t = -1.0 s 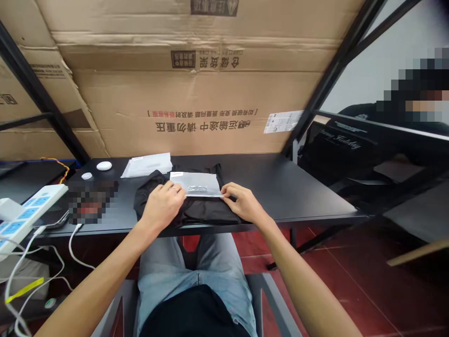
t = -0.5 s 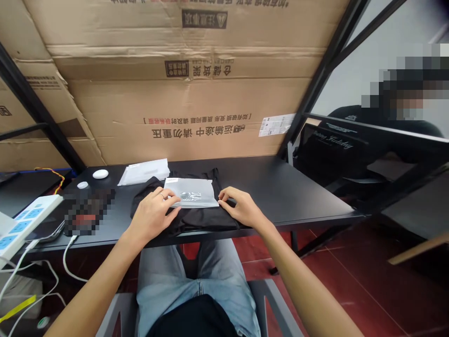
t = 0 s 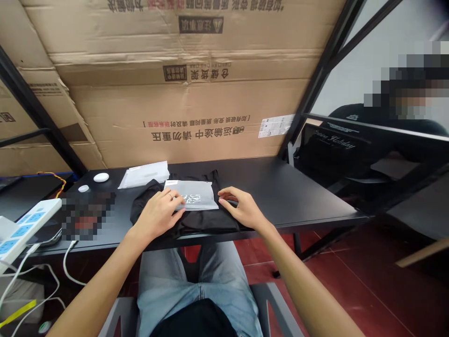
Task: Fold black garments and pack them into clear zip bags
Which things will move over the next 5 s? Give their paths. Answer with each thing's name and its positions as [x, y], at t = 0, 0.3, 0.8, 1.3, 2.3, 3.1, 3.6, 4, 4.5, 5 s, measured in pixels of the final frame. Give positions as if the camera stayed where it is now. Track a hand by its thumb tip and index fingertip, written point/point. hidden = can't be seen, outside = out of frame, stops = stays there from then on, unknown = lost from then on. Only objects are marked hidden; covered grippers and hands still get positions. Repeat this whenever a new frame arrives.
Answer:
frosted clear zip bag: [191, 195] [197, 194] [192, 192] [178, 172] [145, 174] stops
black garment: hidden [197, 200] [185, 203] [190, 202] [201, 192] [197, 194] [197, 195] [179, 198] [187, 198] [186, 210]
left hand: [183, 206]/[183, 206] [183, 193]/[184, 197] [175, 190]/[164, 206] [157, 169]/[155, 174] [201, 186]/[197, 180] [177, 196]/[177, 181] [177, 193]/[179, 183] [141, 197]/[139, 186] [150, 196]/[153, 194] [162, 239]/[170, 214]
right hand: [221, 200]/[219, 196] [222, 197]/[217, 195] [196, 202]/[190, 199] [205, 195]/[201, 184] [220, 189]/[219, 187] [221, 202]/[220, 203] [220, 204]/[220, 205] [220, 202]/[216, 195] [225, 189]/[223, 189] [230, 232]/[222, 228]

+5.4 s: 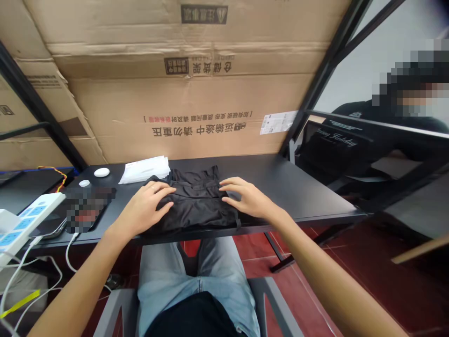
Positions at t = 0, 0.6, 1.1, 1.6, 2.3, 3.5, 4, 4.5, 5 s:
left hand: [170, 203]/[175, 191] [176, 167]/[176, 170] [177, 202]/[176, 185] [166, 208]/[166, 191] stops
right hand: [224, 200]/[219, 195] [214, 180]/[215, 178] [207, 209]/[206, 192] [211, 209]/[210, 193] [214, 205]/[211, 194] stops

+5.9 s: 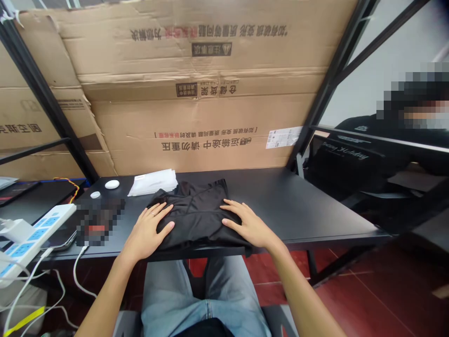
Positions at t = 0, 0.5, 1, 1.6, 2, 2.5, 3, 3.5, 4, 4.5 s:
black garment: [198, 214] [198, 214] [198, 214] [200, 214] [199, 213] [201, 220] [199, 223] [194, 206] [184, 208] [189, 204]

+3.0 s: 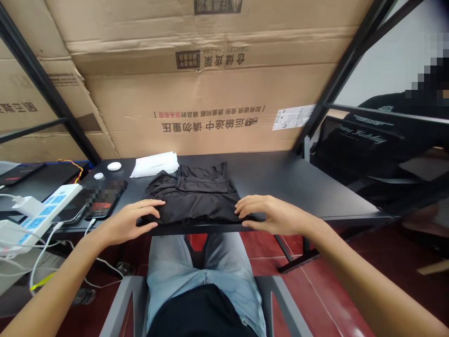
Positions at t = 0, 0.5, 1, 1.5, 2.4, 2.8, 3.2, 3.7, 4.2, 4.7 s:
black garment: [199, 201] [195, 186] [184, 188] [190, 184] [194, 187] [198, 183] [209, 185] [215, 191] [218, 191] [227, 189]
left hand: [155, 223]/[158, 221] [161, 174]/[160, 172] [150, 190]/[145, 192] [163, 170]/[164, 171] [189, 189]/[180, 197] [187, 177]/[182, 179] [203, 181]/[197, 182] [210, 183]/[205, 183] [207, 174]/[206, 175] [156, 169]/[155, 170]
right hand: [244, 224]/[240, 223] [231, 172]/[227, 169] [220, 189]/[215, 192] [183, 205]/[175, 198] [207, 200]/[199, 195] [201, 204]/[188, 195] [228, 191]/[217, 180] [227, 196]/[218, 192] [235, 199]/[222, 191] [238, 200]/[232, 189]

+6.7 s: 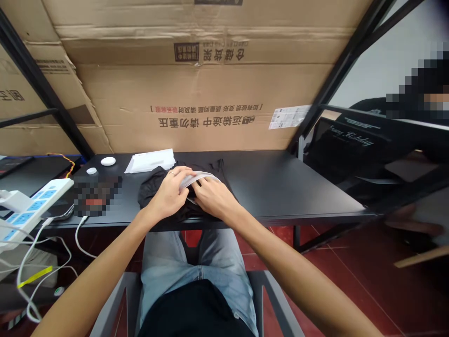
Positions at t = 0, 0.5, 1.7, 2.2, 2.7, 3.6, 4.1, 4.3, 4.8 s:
frosted clear zip bag: [198, 178] [193, 184] [184, 183] [151, 144] [155, 150] [239, 153] stops
black garment: [192, 213] [192, 213] [192, 213] [192, 213] [192, 213] [192, 213] [196, 190] [194, 190] [195, 195]
left hand: [181, 188]/[196, 176] [172, 189]/[165, 202] [160, 178]/[157, 192] [167, 196]/[170, 194] [167, 197]/[170, 195] [167, 195]/[169, 193] [181, 163]/[183, 163] [176, 168]/[182, 163] [155, 219]/[160, 209]
right hand: [196, 193]/[194, 185] [190, 202]/[195, 203] [202, 194]/[197, 181] [166, 151]/[153, 142] [171, 144]/[166, 142] [235, 162]/[230, 156] [219, 161]/[218, 162] [223, 169]/[221, 169] [236, 219]/[230, 209]

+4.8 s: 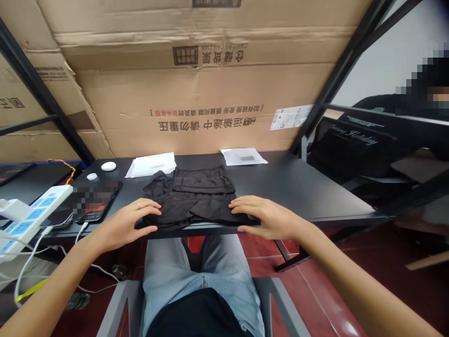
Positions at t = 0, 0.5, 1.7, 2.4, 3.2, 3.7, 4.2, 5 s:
frosted clear zip bag: [152, 165] [152, 165] [152, 165] [152, 165] [152, 165] [152, 165] [157, 161] [194, 179]
black garment: [196, 200] [198, 195] [176, 179] [182, 172] [220, 162] [216, 162] [208, 150] [228, 137]
left hand: [156, 226]/[161, 215] [158, 217]/[160, 209] [153, 181]/[150, 181] [175, 173]/[171, 182] [205, 173]/[200, 174] [205, 181]/[203, 177] [167, 167]/[168, 163] [189, 185]/[192, 183]
right hand: [240, 225]/[234, 214] [235, 189]/[237, 194] [198, 196]/[187, 189] [203, 191]/[192, 186] [216, 191]/[213, 190] [216, 194]/[209, 187] [224, 180]/[210, 174] [235, 158]/[232, 149]

